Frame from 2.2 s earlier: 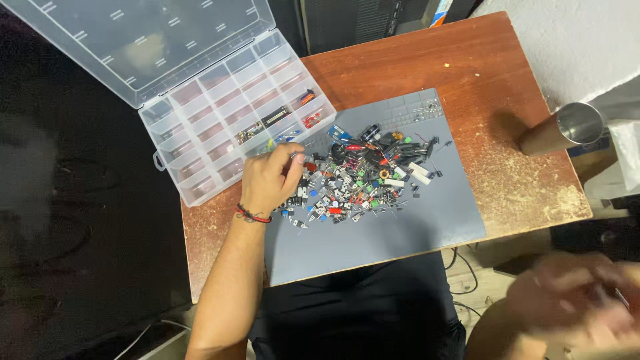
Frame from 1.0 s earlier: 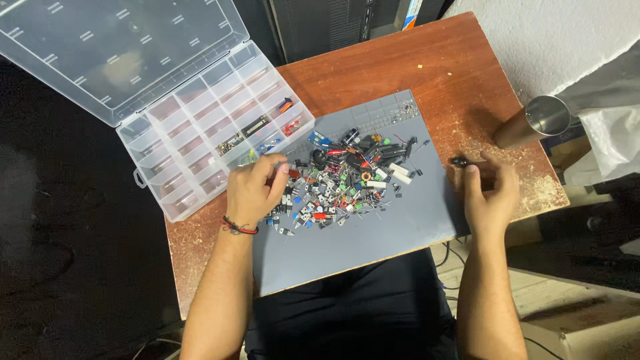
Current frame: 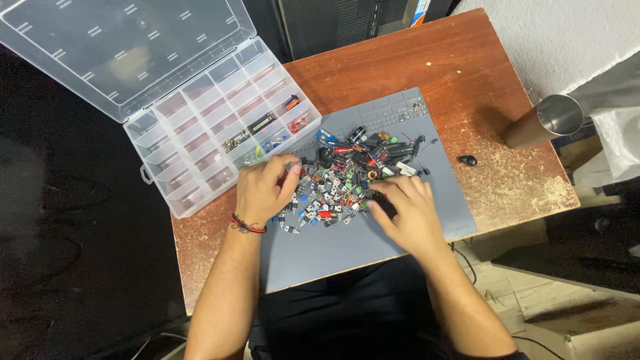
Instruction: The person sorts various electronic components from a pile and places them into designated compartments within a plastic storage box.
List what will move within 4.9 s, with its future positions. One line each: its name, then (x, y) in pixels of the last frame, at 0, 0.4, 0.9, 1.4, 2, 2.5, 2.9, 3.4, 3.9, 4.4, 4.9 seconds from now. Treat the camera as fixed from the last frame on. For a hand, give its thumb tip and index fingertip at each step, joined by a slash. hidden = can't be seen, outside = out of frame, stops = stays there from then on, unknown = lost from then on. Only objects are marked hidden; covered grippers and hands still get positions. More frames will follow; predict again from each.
round black switch: (325, 155) (325, 155) (325, 155) (325, 155) (325, 155) (325, 155) (325, 155) (325, 155) (322, 155) (319, 154) (342, 177)
left hand: (295, 166)/(295, 161) (297, 167)/(297, 163) (298, 168)/(298, 163) (300, 170)/(300, 164) (313, 178)/(315, 171) (365, 225)/(362, 194) (356, 204)/(341, 166) (332, 182)/(317, 165) (333, 181)/(315, 153) (327, 170)/(311, 148) (342, 185)/(339, 168)
right hand: (369, 204)/(370, 188) (368, 204)/(369, 195) (370, 202)/(369, 198) (370, 201)/(370, 197) (398, 189)/(409, 165) (381, 191)/(384, 168) (365, 186)/(356, 161) (367, 187)/(362, 177) (370, 185)/(366, 173) (380, 180)/(379, 167) (374, 188)/(377, 173)

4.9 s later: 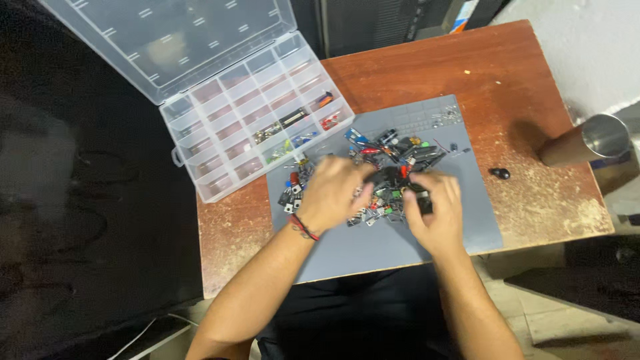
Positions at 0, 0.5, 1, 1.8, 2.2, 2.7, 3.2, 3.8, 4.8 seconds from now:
round black switch: (374, 178) (391, 198) (393, 197) (330, 141) (292, 110) stops
black and red rocker switch: (397, 173) (397, 173) (397, 173) (397, 173) (397, 173) (397, 173) (397, 173) (397, 173) (403, 189)
left hand: (371, 186)/(370, 169) (390, 212)/(391, 189) (386, 202)/(387, 191) (325, 144)/(326, 133) (288, 119)/(284, 107) (286, 119)/(284, 111) (294, 146)/(307, 135) (289, 163)/(290, 166) (389, 206)/(395, 178)
right hand: (406, 192)/(410, 177) (392, 206)/(396, 188) (389, 209)/(398, 182) (402, 196)/(417, 172) (404, 194)/(415, 169) (404, 194)/(409, 174) (442, 177)/(447, 166) (391, 185)/(400, 162) (407, 199)/(408, 178)

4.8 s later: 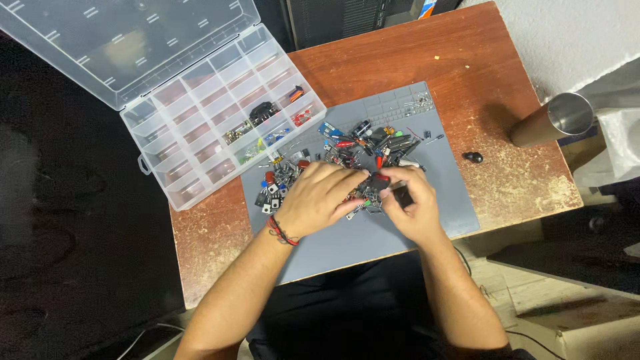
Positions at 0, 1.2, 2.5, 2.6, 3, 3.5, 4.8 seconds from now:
black and red rocker switch: (378, 182) (368, 195) stops
left hand: (365, 200)/(368, 172) (363, 208)/(369, 183) (364, 207)/(371, 184) (366, 212)/(373, 186) (362, 204)/(365, 193) (362, 204)/(368, 183) (362, 203)/(367, 190)
right hand: (383, 191)/(383, 170) (375, 201)/(376, 187) (374, 201)/(372, 191) (374, 201)/(373, 188) (374, 202)/(373, 188) (372, 201)/(372, 192) (373, 200)/(372, 186)

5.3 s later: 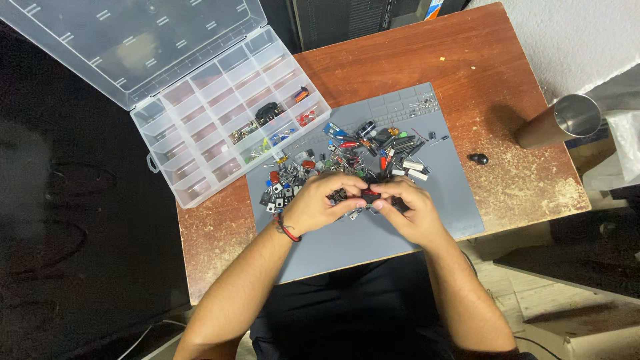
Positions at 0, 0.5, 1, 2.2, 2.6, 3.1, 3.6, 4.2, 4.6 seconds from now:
black and red rocker switch: (370, 196) (369, 196) (369, 197) (345, 163) (262, 112) (269, 117) stops
left hand: (363, 203)/(367, 186) (364, 202)/(372, 186) (364, 201)/(368, 189) (337, 169)/(342, 156) (259, 120)/(255, 110) (263, 126)/(265, 121) (266, 132)/(269, 113) (270, 120)/(275, 114) (273, 120)/(269, 114)
right hand: (375, 201)/(372, 189) (376, 201)/(376, 187) (374, 200)/(370, 186) (378, 198)/(384, 169) (379, 194)/(383, 169) (378, 195)/(381, 171) (379, 194)/(379, 173) stops

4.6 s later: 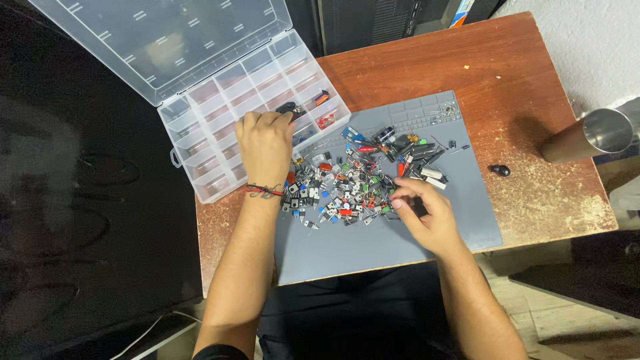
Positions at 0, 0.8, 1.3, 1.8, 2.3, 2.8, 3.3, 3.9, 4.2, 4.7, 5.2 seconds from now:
left hand: (295, 121)/(291, 116) (292, 124)/(292, 122) (292, 121)/(291, 115) (292, 119)/(290, 111) (286, 128)/(291, 113) (293, 141)/(310, 135) (325, 158)/(335, 162) (330, 160)/(339, 164) (346, 171)/(361, 166) (364, 179)/(377, 171) (381, 186)/(385, 176)
right hand: (396, 200)/(395, 180) (395, 199)/(392, 185) (394, 199)/(392, 186) (394, 198)/(391, 185) (395, 198)/(391, 185) (482, 189)/(490, 175) (494, 176)/(502, 161) (426, 205)/(427, 190) (402, 193)/(399, 185) (391, 183)/(395, 179) (387, 183)/(385, 180)

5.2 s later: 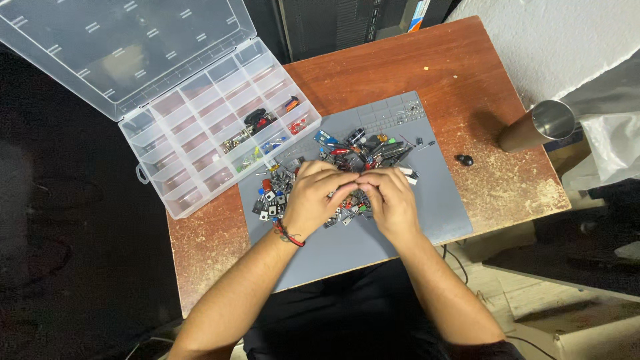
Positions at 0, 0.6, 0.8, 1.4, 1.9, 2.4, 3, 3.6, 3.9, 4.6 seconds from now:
tiny component with wire leads: (358, 181) (367, 181) (363, 182) (363, 184) (361, 187) (360, 190) (362, 189) (360, 188) (377, 182) (390, 175)
left hand: (355, 186)/(358, 176) (348, 185)/(357, 178) (355, 190)/(360, 174) (355, 186)/(360, 184) (356, 191)/(358, 182) (359, 196)/(361, 186) (357, 191)/(361, 190) (355, 189)/(360, 188) (332, 181)/(328, 184) (324, 165)/(326, 151)
right hand: (360, 183)/(358, 180) (372, 181)/(374, 183) (370, 186)/(370, 184) (362, 189)/(364, 185) (366, 190)/(366, 188) (366, 191)/(366, 189) (365, 192)/(369, 189) (364, 192)/(366, 190) (378, 185)/(380, 176) (396, 176)/(398, 169)

